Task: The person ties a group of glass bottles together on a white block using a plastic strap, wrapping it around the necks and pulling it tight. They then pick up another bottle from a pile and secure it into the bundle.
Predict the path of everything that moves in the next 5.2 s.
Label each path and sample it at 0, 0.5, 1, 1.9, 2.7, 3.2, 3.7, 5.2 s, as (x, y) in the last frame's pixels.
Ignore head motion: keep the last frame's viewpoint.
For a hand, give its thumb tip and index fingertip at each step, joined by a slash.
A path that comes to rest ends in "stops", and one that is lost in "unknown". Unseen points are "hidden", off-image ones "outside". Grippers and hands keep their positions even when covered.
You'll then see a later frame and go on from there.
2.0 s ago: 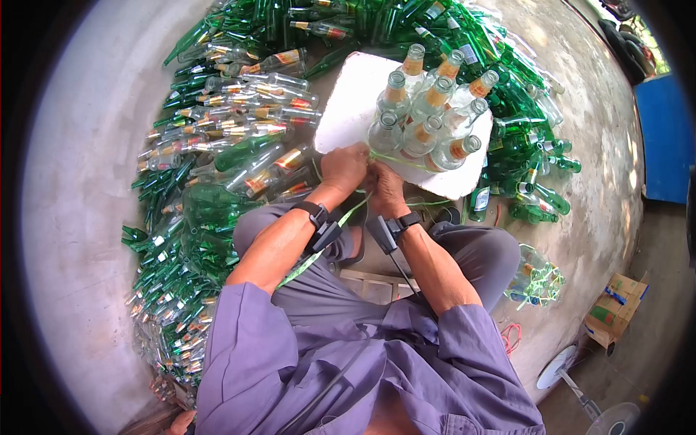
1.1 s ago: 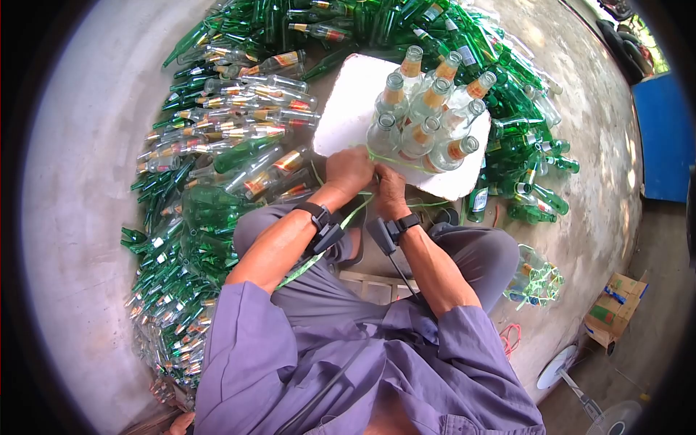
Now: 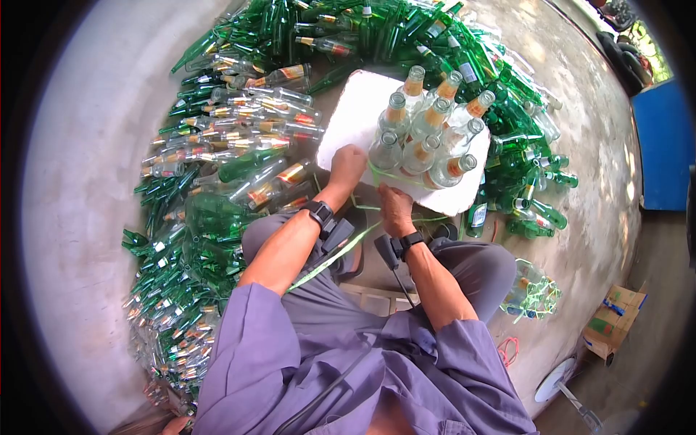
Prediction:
green plastic strap: (375, 177) (374, 179) (377, 177) (377, 181) (387, 170) (382, 175) (383, 175) (359, 224)
left hand: (361, 154)/(362, 158) (367, 167)/(368, 166) (365, 164)/(368, 164) (377, 183)/(379, 185) (384, 182)/(384, 184) (382, 181)/(383, 184) (381, 182)/(381, 185) (327, 269)/(340, 254)
right hand: (380, 184)/(378, 190) (378, 189)/(376, 195) (379, 206)/(376, 198) (385, 200)/(388, 199) (411, 146)/(426, 143) (407, 151)/(420, 152) (408, 167)/(417, 159) (362, 248)/(353, 234)

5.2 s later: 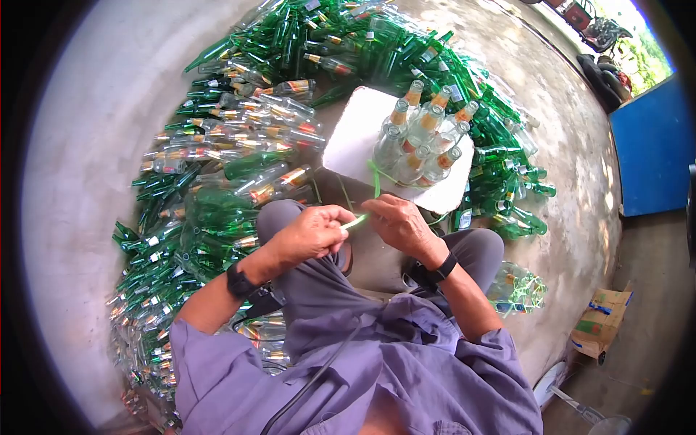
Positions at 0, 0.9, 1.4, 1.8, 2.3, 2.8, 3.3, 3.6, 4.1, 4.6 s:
green plastic strap: (373, 196) (364, 176) (367, 156) (378, 148) (380, 152) (370, 167) (367, 160) (371, 157) (369, 160) (379, 163)
left hand: (347, 231)/(356, 223) (369, 208)/(375, 213) (376, 162)/(381, 166) (383, 150)/(388, 153) (385, 159)/(389, 163) (363, 176)/(366, 179) (348, 118)/(352, 115) (352, 98)/(356, 100) (351, 99)/(354, 102) (370, 153)/(369, 162)
right hand: (374, 219)/(366, 207) (372, 161)/(358, 145) (360, 127)/(344, 124) (398, 127)/(378, 122) (397, 138)/(393, 134) (392, 137)/(384, 126) stops

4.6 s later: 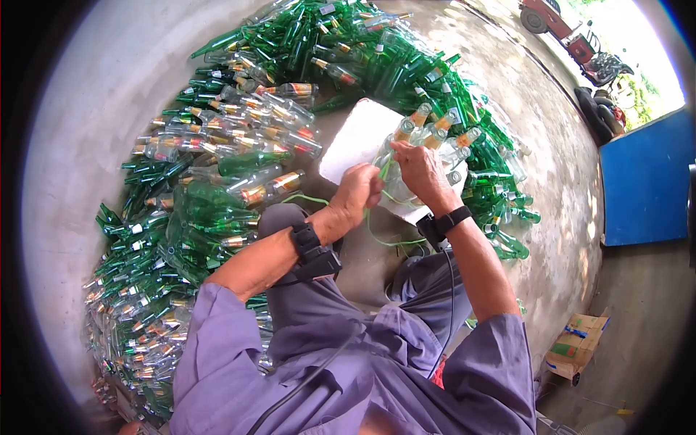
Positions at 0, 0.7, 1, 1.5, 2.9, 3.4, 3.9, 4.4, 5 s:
green plastic strap: (383, 179) (382, 177) (375, 177) (390, 188) (375, 193) (348, 178) (373, 129) (443, 191) (434, 192)
left hand: (376, 169)/(375, 178) (385, 166)/(378, 175) (374, 142)/(369, 150) (396, 173)/(389, 185) (371, 181)/(379, 175) (254, 176)/(252, 177) (279, 89)/(281, 102) (473, 111)/(465, 116) (479, 123)/(468, 120)
right hand: (401, 156)/(394, 148) (398, 154)/(392, 144) (401, 154)/(394, 147) (403, 155)/(394, 149) (383, 181)/(380, 166) (384, 182)/(388, 179) (393, 189)/(399, 184) (447, 191)/(439, 190) (464, 190)/(451, 191)

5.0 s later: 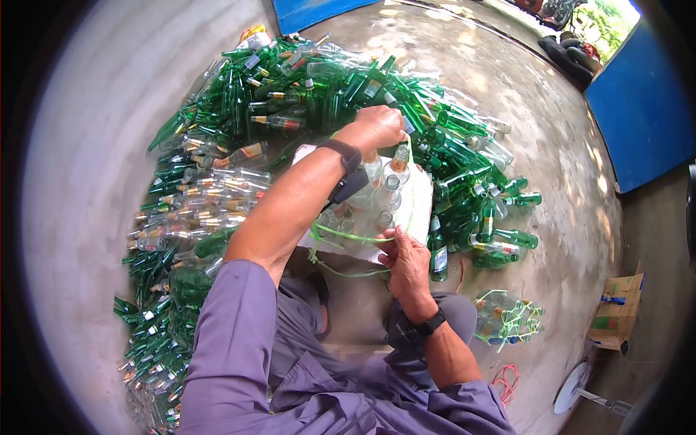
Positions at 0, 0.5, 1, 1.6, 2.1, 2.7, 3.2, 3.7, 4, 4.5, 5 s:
green plastic strap: (370, 239) (364, 240) (358, 239) (358, 234) (328, 228) (299, 261) (294, 259) (311, 233) (314, 227) stops
left hand: (405, 137)/(394, 136) (376, 132)/(364, 136) (331, 140)/(331, 142) (315, 177)/(315, 187) (291, 227)/(297, 233) (295, 286)/(300, 291) (292, 284)/(301, 285) (310, 223)/(314, 230) (308, 225)/(313, 232) (310, 229)/(315, 236) (312, 230)/(318, 237)
right hand: (400, 228)/(387, 233) (395, 226)/(383, 232) (395, 227)/(383, 233) (395, 224)/(384, 231) (371, 243)/(362, 251) (291, 327)/(289, 317) (268, 347)/(270, 353) (293, 350)/(297, 354) (326, 284)/(323, 275) (324, 249)/(323, 243) (321, 253)/(318, 241)

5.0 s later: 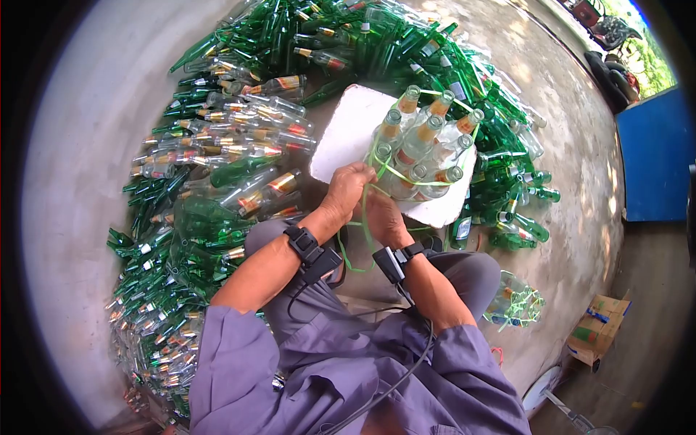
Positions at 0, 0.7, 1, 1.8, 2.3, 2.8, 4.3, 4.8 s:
green plastic strap: (373, 171) (375, 171) (384, 168) (363, 185) (371, 188) (372, 182) stops
clear glass bottle with orange label: hidden hidden hidden (263, 288) (263, 288) (271, 278) (457, 151) (444, 154)
left hand: (370, 171)/(375, 179) (371, 173)/(372, 179) (374, 173)/(377, 176) (198, 271)/(200, 272) (249, 295)/(249, 292) (264, 284)/(261, 284) (452, 104)/(448, 88) (447, 119)/(449, 100)
right hand: (365, 197)/(364, 185) (357, 222)/(350, 221) (367, 206)/(357, 214) (368, 205)/(361, 213) (373, 203)/(367, 212) (370, 208)/(364, 216) (368, 216)/(360, 218) (364, 211)/(357, 218)

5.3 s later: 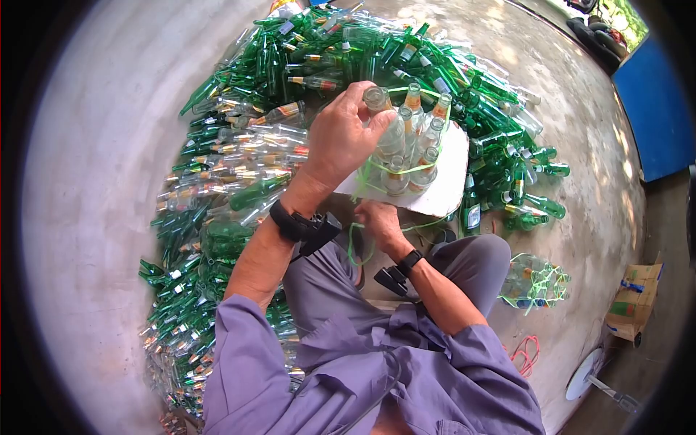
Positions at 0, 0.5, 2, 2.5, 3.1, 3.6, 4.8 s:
clear glass bottle with orange label: (387, 128) (382, 126) (376, 124) (373, 127) (383, 132) (387, 136) (384, 140)
left hand: (389, 115)/(375, 88) (380, 149)/(361, 126) (362, 165)/(370, 168) stops
right hand: (361, 205)/(357, 213) (364, 203)/(359, 213) (393, 183)/(407, 155) (351, 119)/(367, 101) (373, 118)/(399, 111) (379, 128)/(395, 120) (376, 135)/(396, 127)

